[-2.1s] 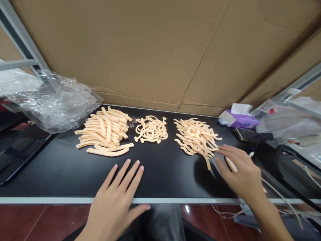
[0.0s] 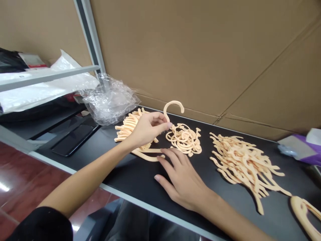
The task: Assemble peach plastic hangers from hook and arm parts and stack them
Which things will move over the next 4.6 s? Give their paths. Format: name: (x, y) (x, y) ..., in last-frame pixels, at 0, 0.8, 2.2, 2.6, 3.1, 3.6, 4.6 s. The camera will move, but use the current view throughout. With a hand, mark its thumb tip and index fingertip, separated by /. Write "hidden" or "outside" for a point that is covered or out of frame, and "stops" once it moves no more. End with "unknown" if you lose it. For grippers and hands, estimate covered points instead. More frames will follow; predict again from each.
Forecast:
peach hanger hook: (172, 107) (181, 131) (181, 140) (180, 128) (186, 137) (187, 132) (178, 137)
peach hanger arm: (145, 157) (169, 170) (177, 166) (197, 149) (199, 150) (205, 155) (214, 164)
left hand: (173, 125)/(168, 127) (179, 139)/(177, 140) (183, 146)/(183, 148) (183, 142)/(183, 144) (182, 144)/(185, 147) stops
right hand: (158, 175)/(158, 160) (167, 173)/(165, 169) (172, 168)/(171, 166) (188, 152)/(186, 150) (192, 150)/(187, 152) (188, 155)/(189, 155) (189, 151)/(184, 151)

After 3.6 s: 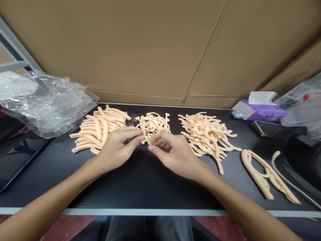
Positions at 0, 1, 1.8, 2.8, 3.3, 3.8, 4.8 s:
peach hanger hook: (146, 123) (137, 132) (144, 136) (151, 144) (154, 148) (151, 142) (136, 119)
peach hanger arm: (160, 145) (169, 151) (161, 147) (159, 153) (159, 154) (160, 150) (163, 134)
left hand: (143, 137)/(147, 140) (140, 137)/(148, 139) (142, 141)/(145, 144) (143, 147)/(147, 153) (145, 149)/(149, 156) (146, 148)/(156, 148) (142, 135)/(143, 141)
right hand: (152, 147)/(152, 146) (151, 142)/(148, 144) (152, 143)/(153, 151) (156, 153)/(152, 155) (157, 153)/(153, 155) (157, 149)/(154, 154) (175, 117)/(175, 120)

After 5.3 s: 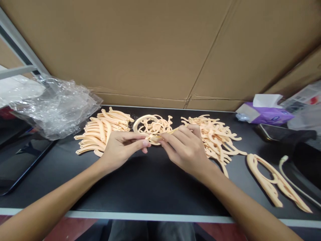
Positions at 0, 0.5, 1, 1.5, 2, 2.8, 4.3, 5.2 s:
peach hanger hook: (142, 123) (205, 117) (164, 139) (149, 129) (117, 115) (139, 122) (158, 141) (150, 153)
peach hanger arm: (166, 136) (166, 133) (140, 145) (132, 168) (117, 142) (126, 148) (136, 154) (144, 160)
peach hanger arm: (99, 153) (99, 153) (99, 153) (99, 153) (116, 160) (143, 169) (166, 156) (169, 169)
left hand: (148, 142)/(150, 141) (153, 155)/(159, 145) (150, 147)/(146, 142) (147, 143)/(150, 125) (137, 127)/(144, 133) (145, 141)/(150, 136) (153, 155)/(155, 153) (158, 163)/(162, 160)
right hand: (164, 140)/(162, 140) (170, 138)/(168, 136) (156, 148)/(155, 144) (144, 162)/(143, 158) (135, 174)/(126, 158) (140, 170)/(138, 169) (164, 156)/(160, 163) (169, 164)/(168, 172)

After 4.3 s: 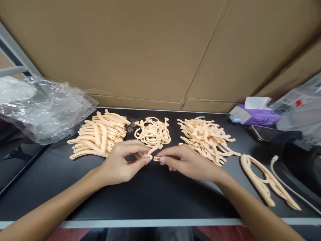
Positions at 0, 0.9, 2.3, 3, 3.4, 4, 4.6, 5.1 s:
peach hanger hook: (155, 144) (147, 157) (152, 172) (163, 162) (158, 162) (154, 164) (157, 160) (155, 163)
peach hanger arm: (133, 158) (141, 164) (142, 174) (140, 173) (139, 167) stops
peach hanger arm: (163, 159) (171, 167) (171, 177) (171, 182) (167, 178) (165, 176) stops
left hand: (150, 158)/(152, 157) (155, 167)/(159, 164) (155, 179)/(162, 178) (156, 178)/(161, 181) (154, 173)/(159, 172) (153, 175)/(160, 173) (153, 173)/(157, 170) (153, 175)/(160, 172)
right hand: (162, 160)/(158, 166) (166, 168)/(166, 176) (167, 177)/(170, 185) (164, 179)/(169, 188) (166, 177)/(170, 187) (167, 177)/(171, 184) (167, 177)/(169, 183) (169, 179)/(170, 183)

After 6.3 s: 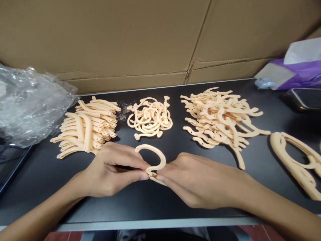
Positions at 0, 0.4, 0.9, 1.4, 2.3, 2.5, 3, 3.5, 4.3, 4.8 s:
peach hanger hook: (154, 154) (155, 153) (157, 158) (159, 163) (136, 121) (127, 113) (133, 144) (134, 156) (135, 151) (135, 151)
peach hanger arm: (125, 169) (126, 168) (127, 174) (127, 178) (105, 155) (93, 158) (104, 212) (101, 221) (91, 222) (91, 222)
peach hanger arm: (162, 183) (163, 181) (164, 186) (166, 191) (158, 161) (163, 152) (161, 180) (161, 190) (165, 190) (165, 190)
left hand: (148, 176)/(155, 174) (148, 175)/(155, 173) (149, 182)/(158, 180) (151, 190)/(162, 190) (137, 152)/(139, 156) (132, 148)/(136, 147) (115, 195)/(125, 188) (115, 203)/(123, 199) (84, 142)/(96, 145) (129, 173)/(138, 172)
right hand: (166, 179)/(168, 187) (164, 177)/(167, 186) (163, 181)/(171, 192) (162, 185)/(170, 197) (158, 165)/(159, 168) (157, 162)/(156, 162) (162, 183)/(162, 185) (165, 190)/(163, 190) (165, 131)/(155, 133) (208, 123)/(201, 127)

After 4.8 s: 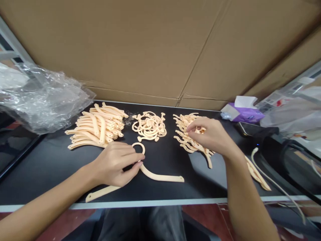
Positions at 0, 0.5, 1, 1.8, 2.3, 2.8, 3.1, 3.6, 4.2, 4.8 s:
peach hanger hook: (140, 148) (140, 148) (140, 148) (140, 148) (140, 148) (140, 148) (140, 148) (141, 147) (137, 147) (126, 141)
peach hanger arm: (110, 189) (110, 189) (110, 189) (110, 189) (110, 189) (110, 189) (110, 189) (113, 187) (133, 168) (110, 161)
peach hanger arm: (160, 177) (160, 177) (160, 177) (160, 177) (160, 177) (160, 177) (160, 177) (162, 177) (165, 177) (152, 162)
wavy peach hanger extension: (218, 144) (218, 144) (218, 144) (218, 144) (218, 144) (218, 144) (217, 142) (215, 144) (196, 161) (191, 162)
left hand: (138, 160)/(144, 160) (139, 161)/(145, 160) (139, 161)/(145, 162) (139, 164)/(145, 163) (139, 164)/(146, 163) (139, 164)/(146, 163) (139, 165)/(145, 164) (141, 162)/(147, 162) (174, 177)/(171, 179) (157, 171)/(166, 174)
right hand: (192, 132)/(187, 135) (189, 146)/(189, 151) (189, 144)/(186, 150) (194, 143)/(192, 146) (206, 158)/(209, 162) (213, 157)/(215, 161) (214, 149)/(215, 149) (220, 153)/(221, 153) (205, 162)/(204, 166) (201, 163)/(199, 163)

